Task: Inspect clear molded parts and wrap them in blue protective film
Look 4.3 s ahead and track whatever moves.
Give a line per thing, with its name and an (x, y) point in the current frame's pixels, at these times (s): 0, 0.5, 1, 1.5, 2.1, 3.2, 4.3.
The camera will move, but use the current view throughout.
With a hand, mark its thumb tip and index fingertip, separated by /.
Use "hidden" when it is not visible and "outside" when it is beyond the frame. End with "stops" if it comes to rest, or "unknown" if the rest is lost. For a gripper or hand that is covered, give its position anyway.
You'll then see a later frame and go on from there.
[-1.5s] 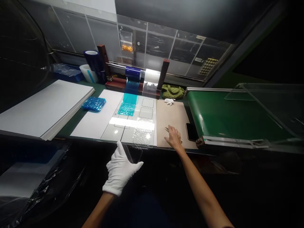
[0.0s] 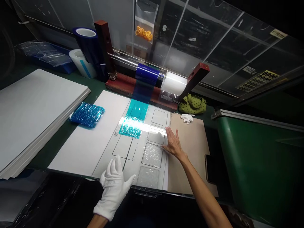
slim metal craft knife: hidden hidden (190, 172) (190, 172) (190, 172) (170, 172) (193, 183)
left hand: (132, 173)/(117, 156) (130, 137)/(122, 128) (128, 112)/(127, 112) (118, 136)/(110, 136) (101, 184)/(84, 192) (137, 175)/(136, 169) (140, 193)/(145, 183)
right hand: (162, 143)/(166, 128) (164, 142)/(170, 129) (160, 157)/(162, 146) (130, 146)/(132, 148) (114, 202)/(116, 211) (163, 168)/(160, 167) (183, 178)/(181, 179)

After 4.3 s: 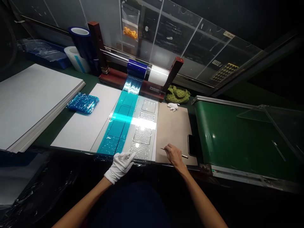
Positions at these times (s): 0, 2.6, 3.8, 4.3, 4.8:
clear square molded plate: (141, 152) (118, 127) stops
slim metal craft knife: (174, 153) (169, 134) (158, 149) (156, 154) (155, 153)
left hand: (131, 161)/(135, 154) (136, 130)/(134, 129) (131, 126)/(134, 125) (126, 100)/(124, 99) (122, 93)/(120, 94)
right hand: (166, 149)/(165, 150) (163, 131)/(161, 133) (154, 145)/(155, 148) (151, 149)/(152, 153) (152, 150)/(152, 150)

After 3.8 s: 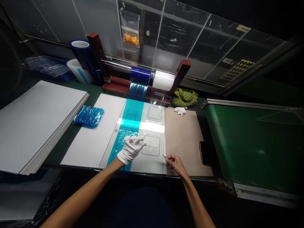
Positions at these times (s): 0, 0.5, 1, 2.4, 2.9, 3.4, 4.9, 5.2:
slim metal craft knife: (170, 162) (166, 166) (166, 166) (155, 157) (157, 162) (157, 157) (133, 127) (153, 135)
flat blue film square: hidden hidden hidden (120, 162) (108, 160) (80, 118) (82, 152) (82, 152)
left hand: (139, 140)/(142, 138) (132, 111)/(129, 110) (127, 104)/(124, 104) (106, 172)/(109, 173) (92, 169)/(94, 173) (64, 121)/(65, 121) (116, 134)/(118, 131) (112, 136)/(113, 135)
right hand: (165, 159)/(165, 160) (162, 163)/(163, 165) (163, 164)/(162, 163) (148, 153)/(146, 156) (151, 157)/(149, 157) (152, 151)/(149, 150) (126, 127)/(125, 130) (146, 133)/(144, 136)

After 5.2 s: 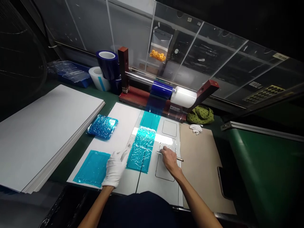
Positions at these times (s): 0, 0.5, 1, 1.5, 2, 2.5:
clear square molded plate: (140, 158) (140, 158) (123, 164) (95, 171) (103, 164) (103, 164)
slim metal craft knife: (170, 156) (158, 174) (168, 180) (168, 178) (181, 171) (186, 168)
left hand: (128, 155)/(128, 151) (132, 182)/(134, 174) (117, 177)/(112, 183) (91, 183)/(89, 184) (97, 173)/(92, 177) (170, 163)/(173, 144)
right hand: (163, 153)/(159, 155) (155, 172)/(152, 171) (165, 179)/(163, 175) (165, 179)/(163, 175) (179, 168)/(177, 167) (183, 162)/(181, 162)

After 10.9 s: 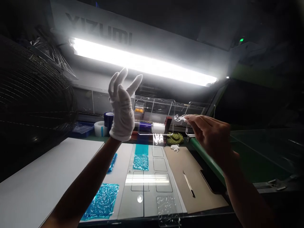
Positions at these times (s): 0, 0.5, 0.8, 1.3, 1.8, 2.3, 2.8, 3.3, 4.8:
clear twin-plate molding with sprue: (179, 118) (199, 104) (208, 102) (170, 157) (165, 167) (156, 178) (160, 185) (170, 206) hidden
left hand: (117, 90)/(130, 66) (129, 53)/(126, 12) unknown
right hand: (188, 123)/(185, 119) (212, 116)/(210, 109) (222, 116)/(219, 108) (184, 159)/(176, 161) (175, 175)/(172, 163) (181, 211)/(172, 160) (184, 211)/(172, 162) outside/(188, 178) (202, 187)/(201, 190)

